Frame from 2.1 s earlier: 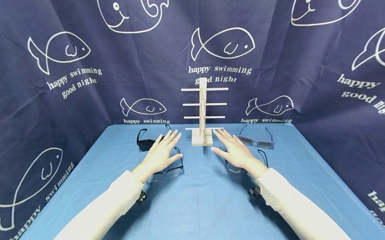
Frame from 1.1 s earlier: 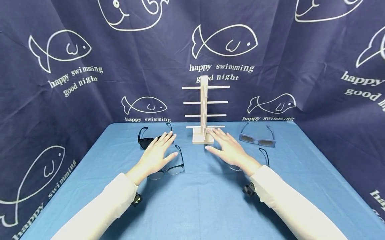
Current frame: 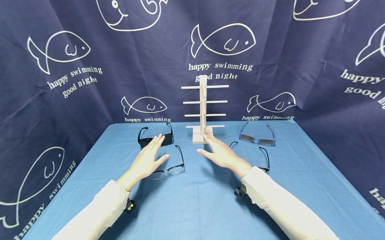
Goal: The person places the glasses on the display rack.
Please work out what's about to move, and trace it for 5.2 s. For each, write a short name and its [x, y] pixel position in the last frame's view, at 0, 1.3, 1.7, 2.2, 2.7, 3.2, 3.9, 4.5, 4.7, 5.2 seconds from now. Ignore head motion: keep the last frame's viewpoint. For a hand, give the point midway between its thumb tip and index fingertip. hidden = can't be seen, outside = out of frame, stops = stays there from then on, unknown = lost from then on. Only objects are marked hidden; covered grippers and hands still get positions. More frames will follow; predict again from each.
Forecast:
left hand: [170, 146] [155, 152] [153, 153] [150, 155] [149, 157] [147, 159] [148, 164] [149, 167] stops
right hand: [203, 141] [196, 147] [194, 147] [191, 148] [191, 149] [190, 149] [187, 151] [186, 154] [185, 156] [184, 158]

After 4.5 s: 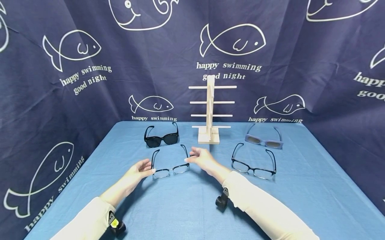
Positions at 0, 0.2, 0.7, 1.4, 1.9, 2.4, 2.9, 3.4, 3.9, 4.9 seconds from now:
right hand: [192, 154] [191, 155] [190, 158] [189, 161] [187, 163] [187, 164] [188, 164] [188, 164] [188, 162] [191, 158]

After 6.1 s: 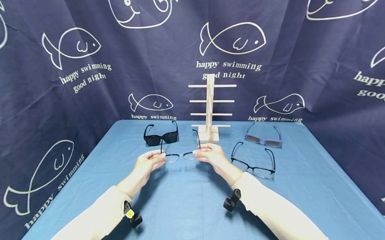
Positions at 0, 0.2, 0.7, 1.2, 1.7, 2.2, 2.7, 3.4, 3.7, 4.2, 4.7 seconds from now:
black half-rim eyeglasses: [181, 155] [182, 153] [187, 152] [191, 151] [192, 150] [196, 149] [198, 148] [203, 147] [205, 146] stops
left hand: [167, 155] [168, 153] [173, 150] [177, 150] [179, 148] [182, 146] [185, 145] [188, 144] [189, 144] [192, 142] [193, 142]
right hand: [199, 150] [201, 150] [206, 148] [210, 147] [211, 147] [216, 145] [218, 146] [224, 145] [226, 145] stops

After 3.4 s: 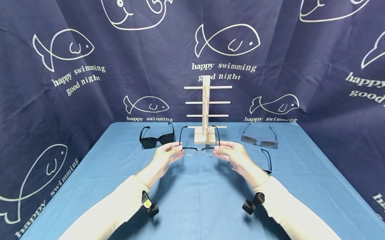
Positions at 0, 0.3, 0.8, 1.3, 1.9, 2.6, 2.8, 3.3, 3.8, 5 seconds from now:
black half-rim eyeglasses: [200, 149] [201, 148] [203, 147] [204, 147] [205, 145] [206, 143] [206, 141] [207, 139] stops
left hand: [184, 146] [186, 145] [188, 144] [189, 144] [191, 142] [192, 140] [193, 139] stops
right hand: [220, 147] [222, 146] [224, 145] [224, 146] [225, 144] [226, 141] [226, 140] stops

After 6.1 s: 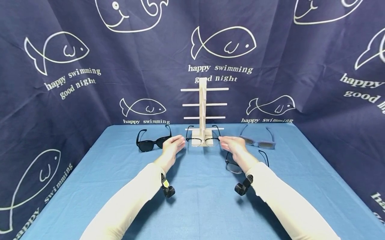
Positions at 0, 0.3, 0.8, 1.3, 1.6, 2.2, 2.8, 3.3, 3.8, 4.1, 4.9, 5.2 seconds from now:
left hand: [186, 138] [185, 136] [184, 135] [183, 135] [184, 135] [186, 136] [191, 135] [197, 137] [204, 138] [207, 139] [216, 144] [219, 146]
right hand: [226, 137] [226, 136] [230, 136] [231, 136] [232, 137] [242, 138] [251, 141] [258, 143] [263, 145] [265, 147] [271, 150] [273, 153]

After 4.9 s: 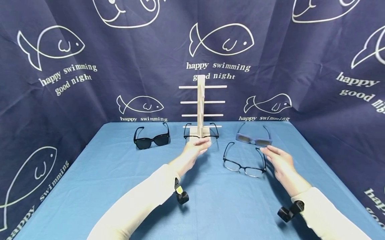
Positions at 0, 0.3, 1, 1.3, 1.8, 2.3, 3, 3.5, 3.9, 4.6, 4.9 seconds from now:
black full-rim eyeglasses: [242, 167] [242, 167] [242, 167] [242, 167] [243, 167] [243, 167] [243, 166] [244, 163] [244, 161] stops
left hand: [214, 142] [217, 144] [223, 150] [227, 152] [228, 154] [230, 157] [231, 156] [231, 154] [231, 153] [229, 151] [229, 150]
right hand: [268, 147] [270, 151] [269, 161] [268, 163] [265, 166] [264, 168] [267, 166] [269, 164] [270, 163] [270, 160] [271, 160]

